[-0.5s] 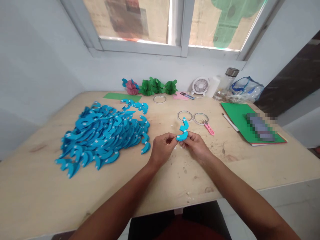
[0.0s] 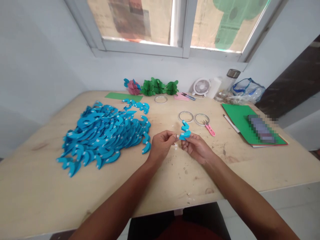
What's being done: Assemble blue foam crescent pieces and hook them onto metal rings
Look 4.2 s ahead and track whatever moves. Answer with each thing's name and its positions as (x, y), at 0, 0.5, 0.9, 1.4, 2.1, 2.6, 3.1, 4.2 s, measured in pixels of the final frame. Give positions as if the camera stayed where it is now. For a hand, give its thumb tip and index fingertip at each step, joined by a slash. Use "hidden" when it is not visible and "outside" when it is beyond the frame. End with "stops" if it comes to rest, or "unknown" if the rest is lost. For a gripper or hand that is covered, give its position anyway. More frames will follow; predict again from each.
left hand: (176, 136)/(177, 140) (176, 137)/(179, 143) (176, 136)/(176, 147) (179, 138)/(181, 140) (178, 136)/(179, 140) (175, 136)/(178, 139) (176, 137)/(178, 138) (181, 137)/(182, 139)

